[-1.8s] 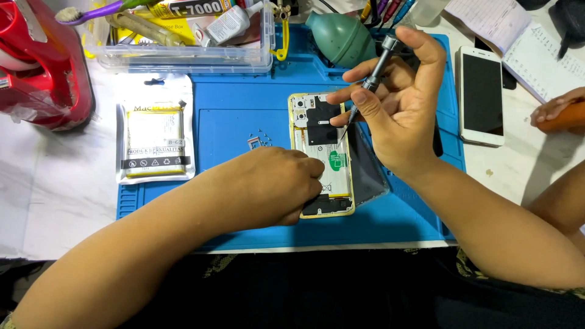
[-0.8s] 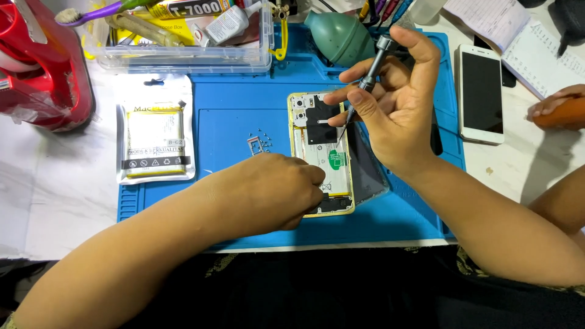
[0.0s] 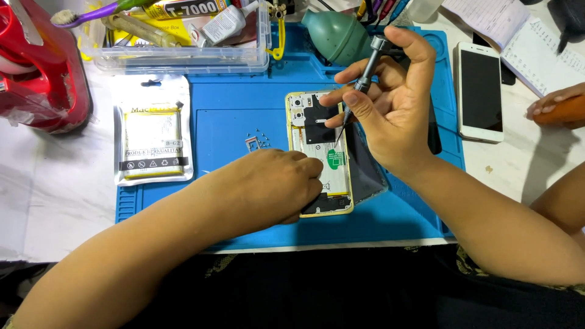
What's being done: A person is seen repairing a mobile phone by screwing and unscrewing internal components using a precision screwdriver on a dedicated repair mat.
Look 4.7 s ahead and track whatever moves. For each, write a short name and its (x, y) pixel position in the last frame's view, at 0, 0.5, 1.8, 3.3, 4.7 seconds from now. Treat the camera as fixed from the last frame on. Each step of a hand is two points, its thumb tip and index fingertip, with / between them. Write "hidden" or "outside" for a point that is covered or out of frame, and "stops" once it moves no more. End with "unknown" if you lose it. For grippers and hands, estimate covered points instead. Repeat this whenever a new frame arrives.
silver precision screwdriver: (361, 87) (361, 87) (361, 88) (357, 90) (336, 196)
left hand: (296, 202)/(297, 196) (294, 210)/(290, 210) (301, 207)/(300, 209) (295, 214)/(298, 206) (284, 210)/(290, 190)
right hand: (347, 96)/(392, 35) (348, 97)/(393, 36) (345, 101)/(391, 42) (340, 105)/(385, 44) (312, 203)/(322, 170)

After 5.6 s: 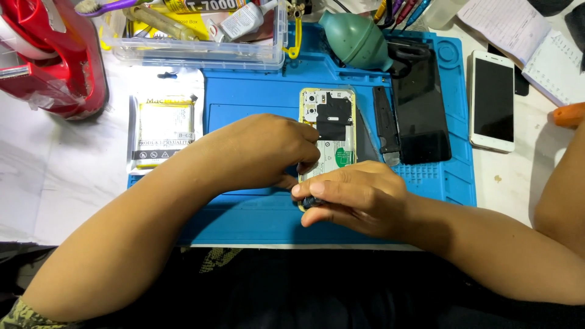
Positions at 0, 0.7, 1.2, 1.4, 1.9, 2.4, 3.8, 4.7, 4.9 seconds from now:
silver precision screwdriver: (310, 201) (307, 195) (305, 208) (307, 210) (309, 204) (307, 201) (311, 179) (398, 80) (396, 73)
left hand: (296, 190)/(297, 171) (291, 185)/(298, 167) (295, 188)/(296, 170) (297, 192)/(298, 172) (299, 189)/(302, 172) (296, 188)/(300, 174) (291, 188)/(300, 174) (293, 141)/(292, 142) (279, 135)/(277, 137)
right hand: (303, 213)/(311, 186) (300, 215)/(292, 210) (312, 219)/(295, 213) (309, 217)/(296, 218) (307, 222)/(300, 208) (303, 219)/(296, 205) (300, 203)/(307, 162) (389, 87)/(427, 29) (385, 88)/(393, 43)

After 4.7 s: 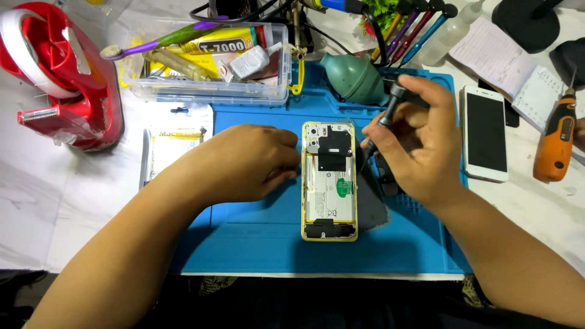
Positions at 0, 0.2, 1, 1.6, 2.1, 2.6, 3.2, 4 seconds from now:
opened phone with yellow frame: (329, 181) (329, 181) (328, 183) (331, 187) (333, 192) (332, 198) (325, 197) (326, 198)
left hand: (289, 173)/(288, 174) (276, 168)/(274, 170) (295, 214)/(328, 117) (296, 204)/(335, 116) (296, 206)/(336, 120) (315, 174)/(325, 122) (299, 137)/(313, 133) (299, 137)/(313, 133)
right hand: (375, 127)/(406, 77) (374, 124)/(379, 85) (369, 145)/(355, 124) (365, 149)/(351, 131) (354, 149)/(350, 133) (346, 156)/(342, 140) (355, 148)/(347, 140) (413, 123)/(416, 111)

